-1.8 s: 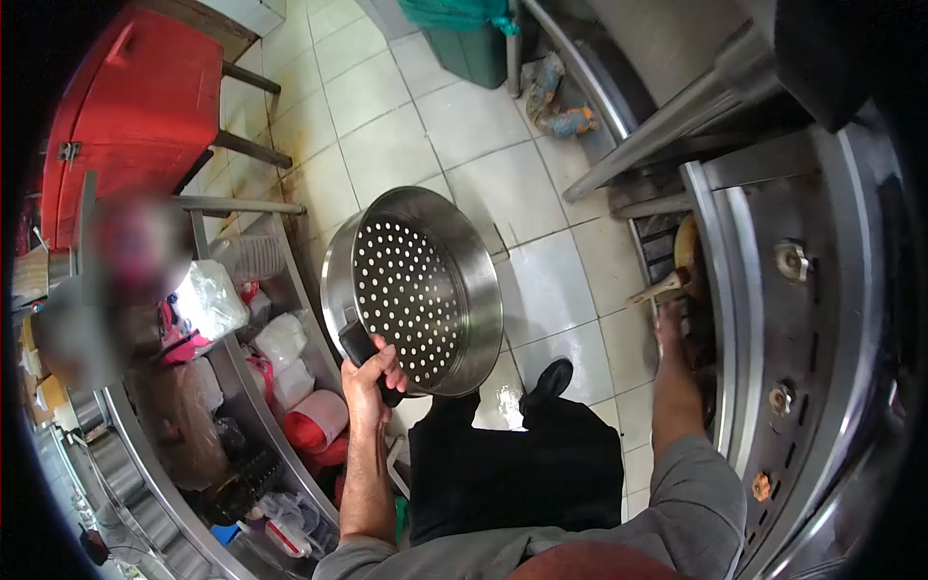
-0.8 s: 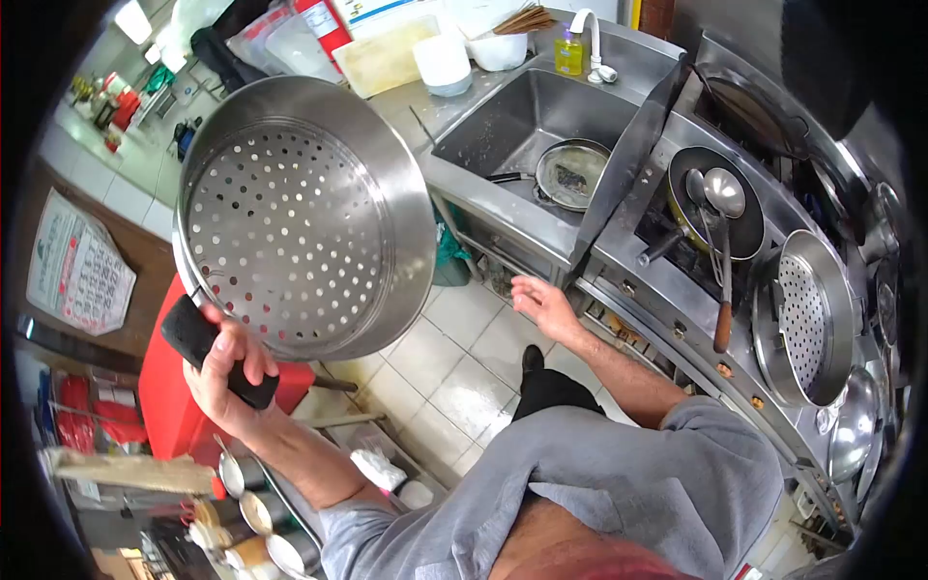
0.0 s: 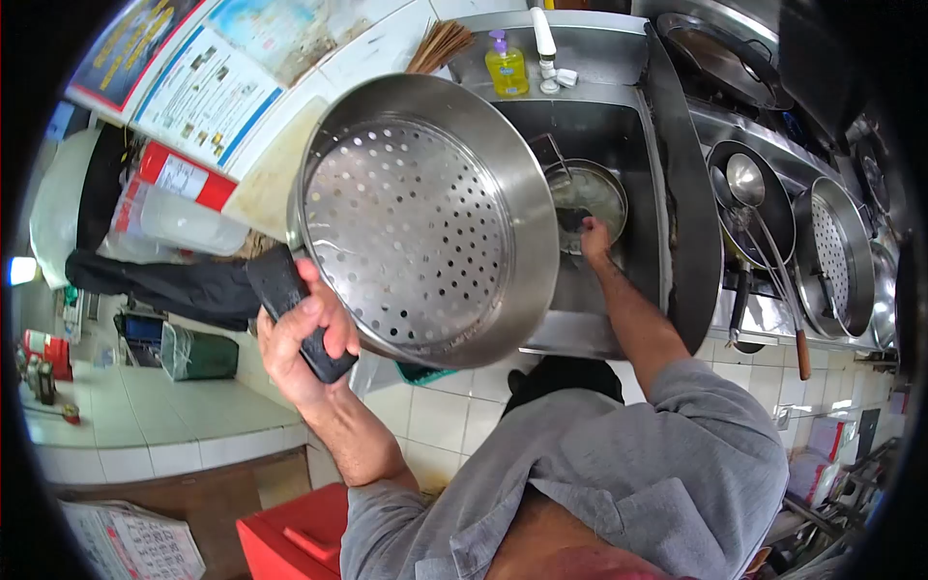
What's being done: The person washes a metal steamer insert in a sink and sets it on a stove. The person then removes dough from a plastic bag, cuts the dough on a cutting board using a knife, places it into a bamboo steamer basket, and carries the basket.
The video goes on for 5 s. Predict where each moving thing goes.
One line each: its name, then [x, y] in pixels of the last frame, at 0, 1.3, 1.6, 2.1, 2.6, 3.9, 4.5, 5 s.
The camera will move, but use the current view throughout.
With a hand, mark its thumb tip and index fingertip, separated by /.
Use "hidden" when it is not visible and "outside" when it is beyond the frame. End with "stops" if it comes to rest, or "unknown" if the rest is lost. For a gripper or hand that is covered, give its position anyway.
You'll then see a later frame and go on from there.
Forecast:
perforated steel steamer insert: [420, 222] [538, 200] [542, 194] [555, 204] stops
black scouring pad: [574, 219] [584, 201] [578, 197] [561, 152] [388, 191] [372, 124] [367, 149] [363, 171]
white plastic soap tub: [368, 157] [368, 157] [368, 157] [367, 155] [383, 173] [391, 202] [388, 201] [385, 185]
left hand: [305, 303]/[309, 262] [471, 188]/[475, 187] [472, 167]/[472, 173] [380, 183]/[371, 173] [391, 213]/[387, 206] [408, 181]/[409, 173] [374, 191]/[375, 178] [358, 180]/[362, 166]
right hand: [587, 232]/[586, 221] [587, 186]/[586, 192] [572, 182]/[563, 178] [544, 138]/[545, 143] [375, 196]/[376, 185] [372, 154]/[371, 130] [377, 176]/[386, 168] [367, 154]/[365, 147]

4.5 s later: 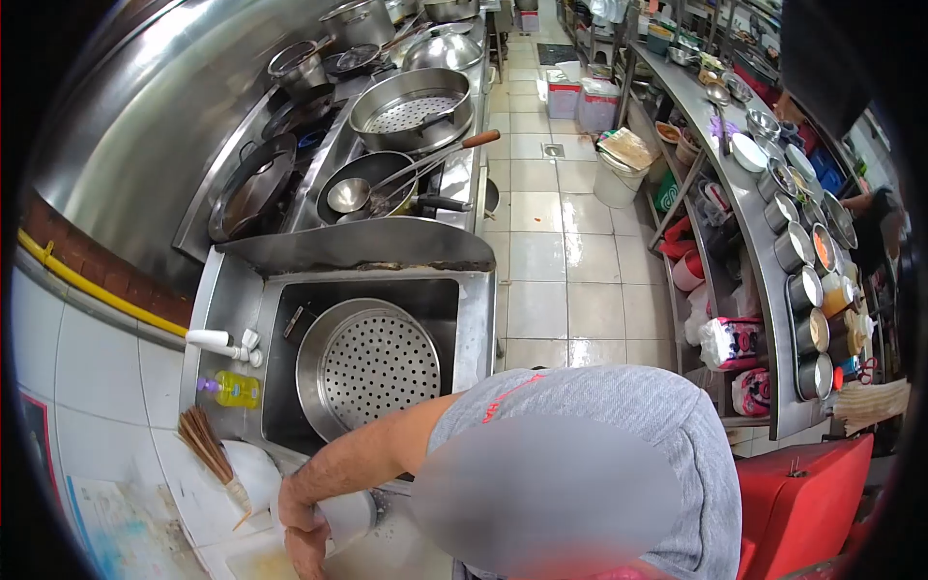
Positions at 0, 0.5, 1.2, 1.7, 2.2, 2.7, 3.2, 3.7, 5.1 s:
perforated steel steamer insert: [370, 368] [370, 368] [370, 368] [369, 384] [368, 379] [382, 382] [381, 382] [374, 380] [356, 405]
black scouring pad: [286, 525] [307, 534] [307, 509] stops
white plastic soap tub: [342, 519] [323, 519] [303, 510] stops
left hand: [328, 525]/[316, 523] [316, 539]/[302, 532] [451, 392]/[442, 397] [440, 426]/[428, 416] [416, 421]/[405, 415] [266, 340]/[265, 339] [275, 321]/[266, 327] [291, 329]/[281, 335] [261, 397]/[273, 401]
right hand: [314, 522]/[309, 514] [289, 521]/[282, 521] [254, 331]/[256, 320] [247, 345]/[244, 337] [287, 366]/[283, 366] [302, 314]/[295, 301] [280, 326]/[283, 327] [305, 327]/[292, 316] [260, 341]/[255, 347]

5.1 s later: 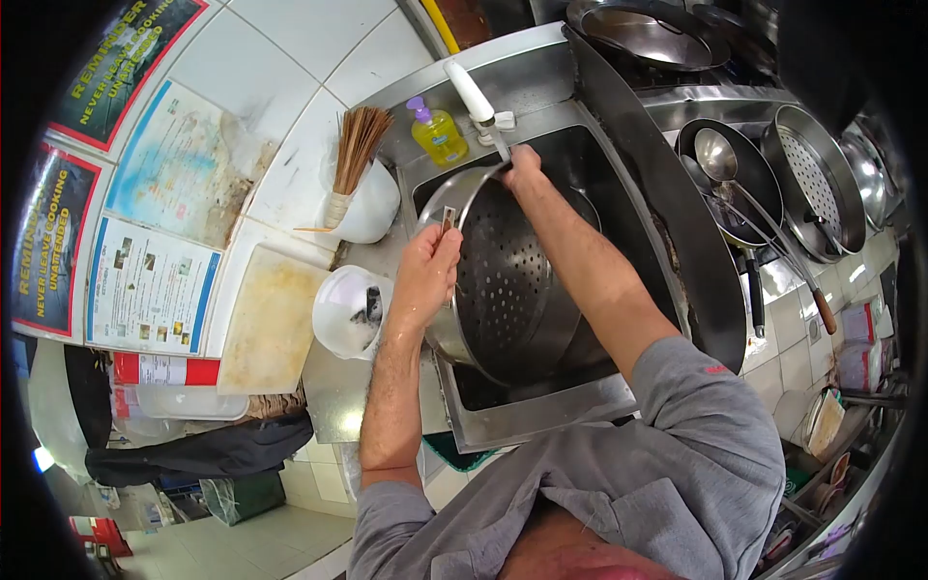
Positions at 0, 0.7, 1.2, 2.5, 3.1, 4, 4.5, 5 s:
perforated steel steamer insert: [508, 273] [516, 268] [512, 260] [527, 265] [529, 265] [459, 326] [529, 308] [542, 305]
small frying pan with black handle: hidden hidden hidden hidden hidden [585, 246] [585, 227] [585, 227]
left hand: [454, 228]/[460, 243] [435, 202]/[444, 214] [433, 192]/[442, 206] [446, 241]/[446, 255] [454, 242]/[449, 255] [246, 283]/[276, 290] [436, 233]/[445, 242] [485, 289]/[454, 285]
right hand: [512, 143]/[501, 140] [523, 146]/[486, 167] [523, 146]/[507, 153] [497, 122]/[504, 109] [509, 118]/[516, 119] [587, 308]/[601, 293] [654, 411]/[651, 385] [762, 452]/[760, 446]

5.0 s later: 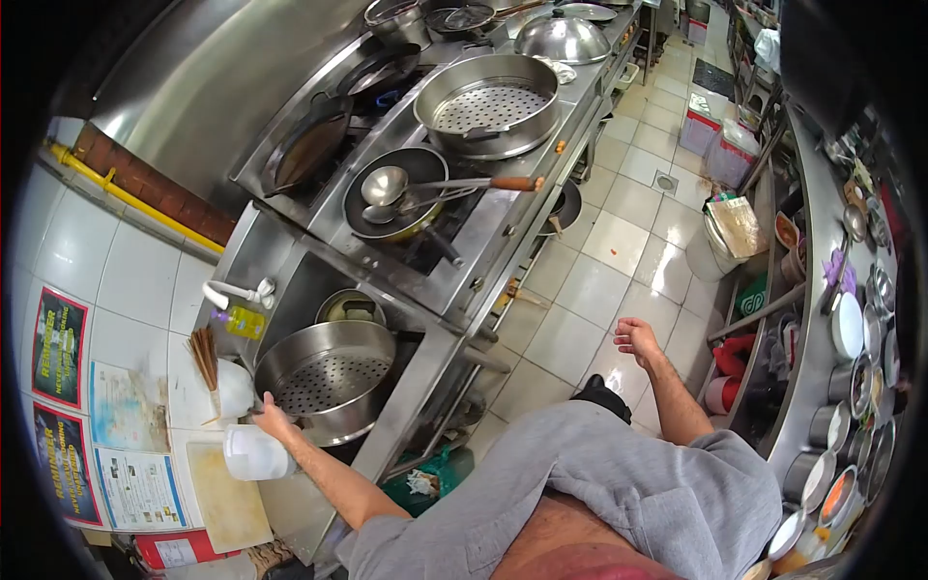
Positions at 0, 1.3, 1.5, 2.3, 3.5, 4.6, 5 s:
perforated steel steamer insert: [328, 380] [437, 130] hidden hidden hidden hidden hidden
perforated steel steamer insert with black handle: [487, 106] [492, 95] [513, 76] outside outside stops
left hand: [266, 391]/[258, 400] [480, 100]/[485, 102] [500, 48]/[502, 52] outside outside outside outside
right hand: [619, 323]/[617, 321] [549, 74]/[548, 76] [565, 50]/[566, 53] outside outside outside outside

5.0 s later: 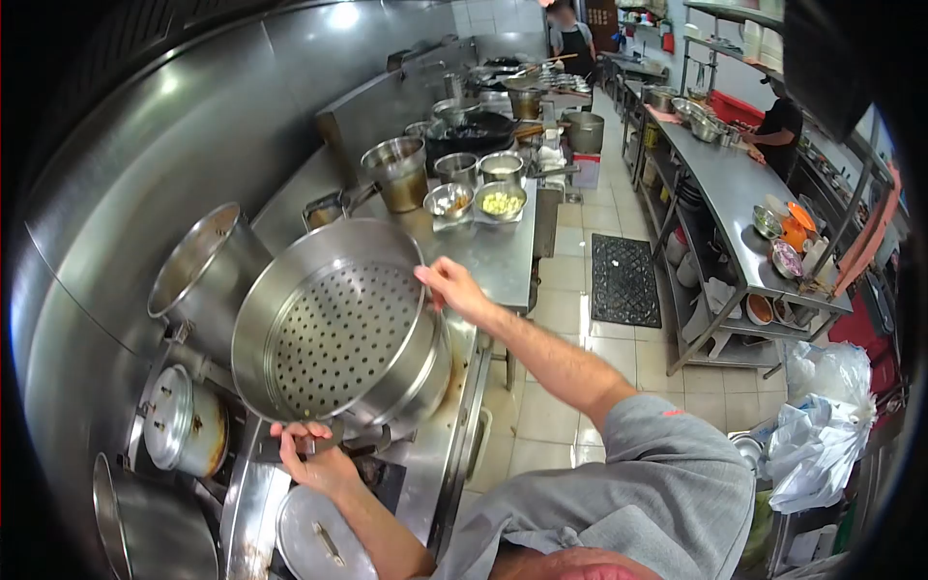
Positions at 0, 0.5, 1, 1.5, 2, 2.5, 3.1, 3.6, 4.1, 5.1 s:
domed steel lid with black knob: outside outside outside outside outside outside outside outside [177, 383] [308, 307]
left hand: [280, 439]/[280, 424] [318, 546]/[303, 550] [330, 558]/[325, 561] [327, 568]/[309, 566] outside outside unknown
right hand: [424, 274]/[437, 283] [471, 455]/[471, 459] [449, 470]/[445, 477] [453, 474]/[445, 477] [456, 477]/[446, 461] [523, 457]/[520, 451] [503, 477]/[499, 471] [563, 444]/[560, 444] [607, 452]/[606, 453] [627, 488]/[623, 487]

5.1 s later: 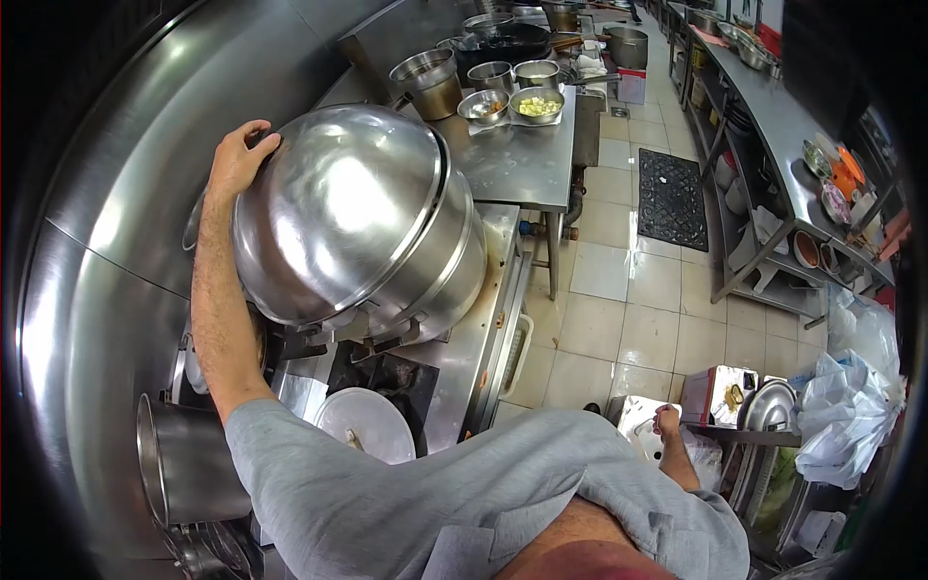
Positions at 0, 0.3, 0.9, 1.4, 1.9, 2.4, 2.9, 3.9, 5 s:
domed steel lid with black knob: [339, 213] [340, 213] [333, 223] [314, 208] [314, 208] [314, 208] hidden hidden hidden
left hand: [276, 136]/[265, 125] [279, 138]/[267, 127] [287, 142]/[280, 131] [434, 54]/[430, 21] [743, 243]/[753, 218] [751, 169]/[749, 157] [724, 118]/[722, 127] [685, 26]/[684, 30] outside
right hand: [661, 413]/[656, 411] [663, 413]/[659, 412] [660, 398]/[657, 398] [678, 373]/[678, 376] [732, 234]/[707, 224] [754, 157]/[728, 146] [741, 109]/[733, 113] [705, 30]/[702, 35] outside

